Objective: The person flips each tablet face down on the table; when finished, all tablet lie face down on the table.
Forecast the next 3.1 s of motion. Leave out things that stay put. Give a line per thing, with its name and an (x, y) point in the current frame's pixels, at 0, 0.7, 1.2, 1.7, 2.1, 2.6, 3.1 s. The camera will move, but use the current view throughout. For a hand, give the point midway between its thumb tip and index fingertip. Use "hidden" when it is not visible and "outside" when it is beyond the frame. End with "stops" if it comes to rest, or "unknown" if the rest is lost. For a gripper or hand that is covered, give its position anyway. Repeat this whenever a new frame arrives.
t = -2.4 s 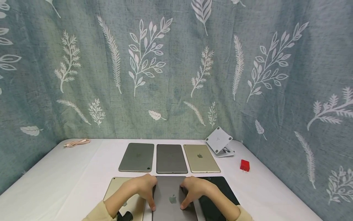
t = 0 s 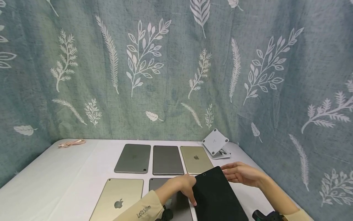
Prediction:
dark gray tablet with black screen: (218, 198) (220, 194) (213, 189) (206, 189) (196, 191) (200, 198) (213, 200)
left hand: (197, 193) (207, 191) (209, 176) (206, 168) (196, 168) (192, 179) (197, 187)
right hand: (224, 168) (223, 161) (212, 160) (206, 164) (199, 175) (200, 179) (212, 184)

